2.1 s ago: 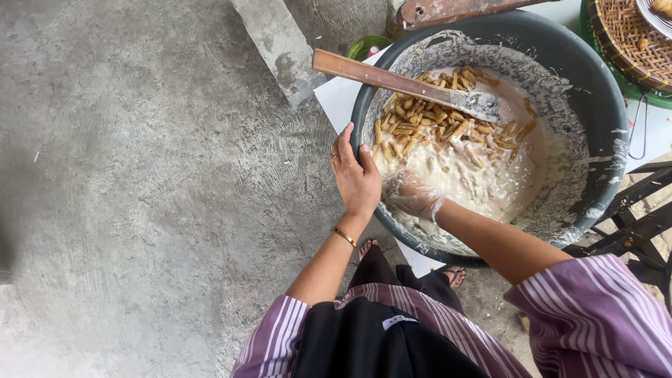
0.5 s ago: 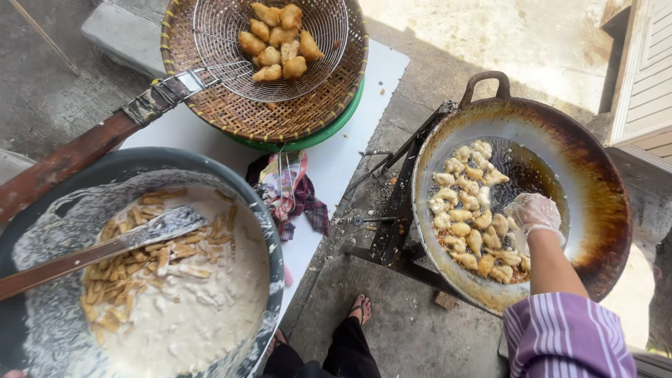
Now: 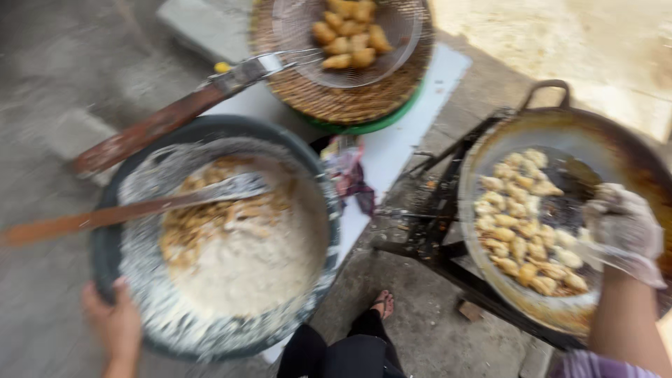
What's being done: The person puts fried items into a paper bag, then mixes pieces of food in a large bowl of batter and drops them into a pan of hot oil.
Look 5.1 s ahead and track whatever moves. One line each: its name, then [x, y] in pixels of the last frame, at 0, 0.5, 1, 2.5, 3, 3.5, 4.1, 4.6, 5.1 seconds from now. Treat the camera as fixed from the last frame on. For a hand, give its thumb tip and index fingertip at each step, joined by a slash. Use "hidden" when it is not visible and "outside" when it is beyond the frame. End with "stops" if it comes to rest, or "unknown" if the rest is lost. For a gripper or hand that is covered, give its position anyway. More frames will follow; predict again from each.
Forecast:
batter-coated food piece: hidden hidden hidden [589, 221] [579, 200] hidden hidden hidden hidden
left hand: [124, 279]/[89, 286] [165, 249]/[139, 236] [164, 254]/[146, 241] unknown
right hand: [601, 192]/[606, 176] [287, 223]/[292, 216] [227, 245]/[227, 256] [589, 224]/[586, 216] [610, 198]/[608, 199] [330, 191]/[323, 201] [245, 258]/[248, 255] [189, 288]/[198, 300] [241, 257]/[236, 263]

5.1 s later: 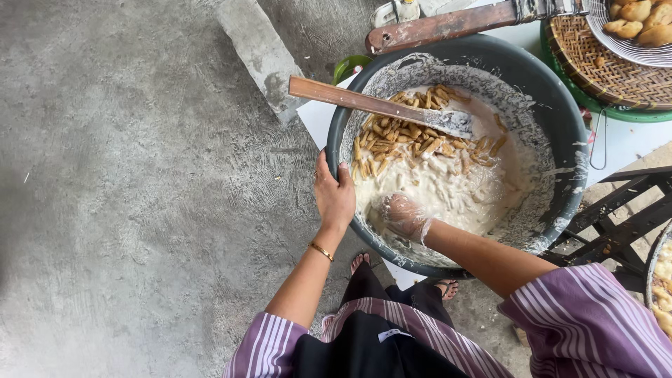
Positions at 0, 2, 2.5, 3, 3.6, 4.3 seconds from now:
right hand: [379, 197]/[373, 201] outside outside [378, 203]/[376, 199] [355, 222]/[361, 223] [384, 228]/[375, 221]

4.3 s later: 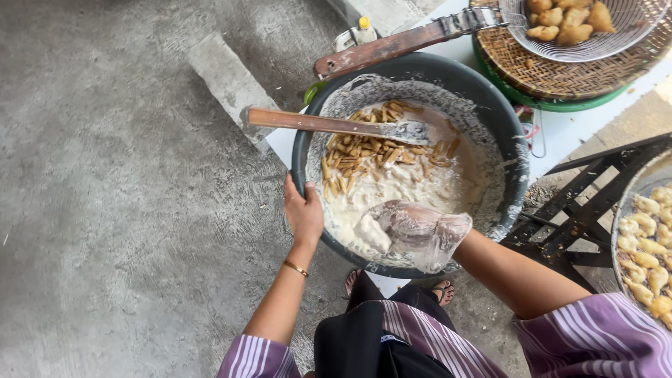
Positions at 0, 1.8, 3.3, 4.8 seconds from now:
batter-coated food piece: [372, 232] [464, 174] hidden hidden
left hand: [309, 181]/[286, 172] [300, 165]/[280, 156] [295, 185]/[273, 175] [296, 189]/[279, 180]
right hand: [391, 232]/[382, 226] [463, 193]/[461, 197] unknown

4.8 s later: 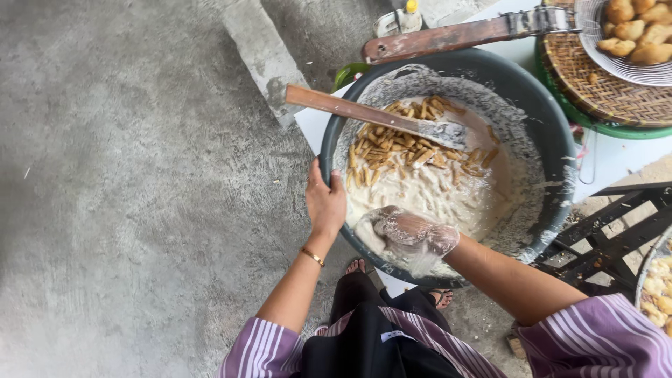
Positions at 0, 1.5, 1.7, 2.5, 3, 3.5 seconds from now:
batter-coated food piece: [370, 231] outside hidden hidden hidden hidden
right hand: [373, 231]/[372, 238] outside outside [427, 214]/[429, 204] [380, 223]/[376, 219] [371, 227]/[363, 223]

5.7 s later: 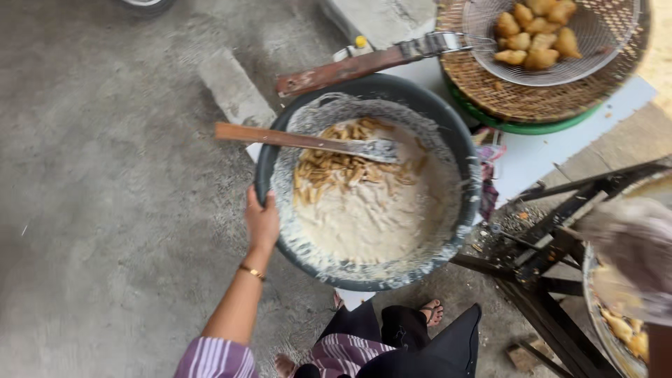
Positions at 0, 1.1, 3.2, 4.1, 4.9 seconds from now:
batter-coated food piece: hidden [324, 237] outside hidden hidden
batter-coated food piece: hidden hidden hidden [310, 236] [296, 259]
left hand: [272, 193]/[255, 184] [268, 192]/[254, 182] [225, 210]/[207, 206] [265, 210]/[248, 197] [262, 211]/[249, 198]
right hand: [628, 240]/[590, 183] [322, 242]/[328, 243] outside [319, 234]/[319, 231] [298, 267]/[298, 268]

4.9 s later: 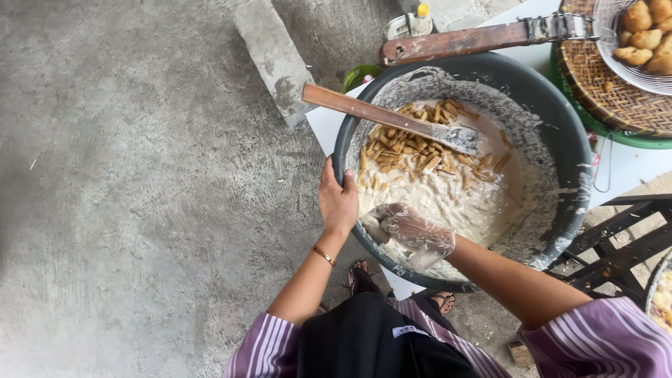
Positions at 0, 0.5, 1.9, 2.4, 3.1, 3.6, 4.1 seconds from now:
batter-coated food piece: [375, 226] [533, 198] hidden hidden hidden hidden hidden
batter-coated food piece: hidden hidden hidden hidden [344, 210] [344, 219] [344, 227]
left hand: [349, 171]/[330, 156] [321, 161]/[297, 150] [312, 164]/[292, 150] [309, 172]/[290, 154] stops
right hand: [377, 234]/[375, 235] [535, 206]/[550, 223] unknown

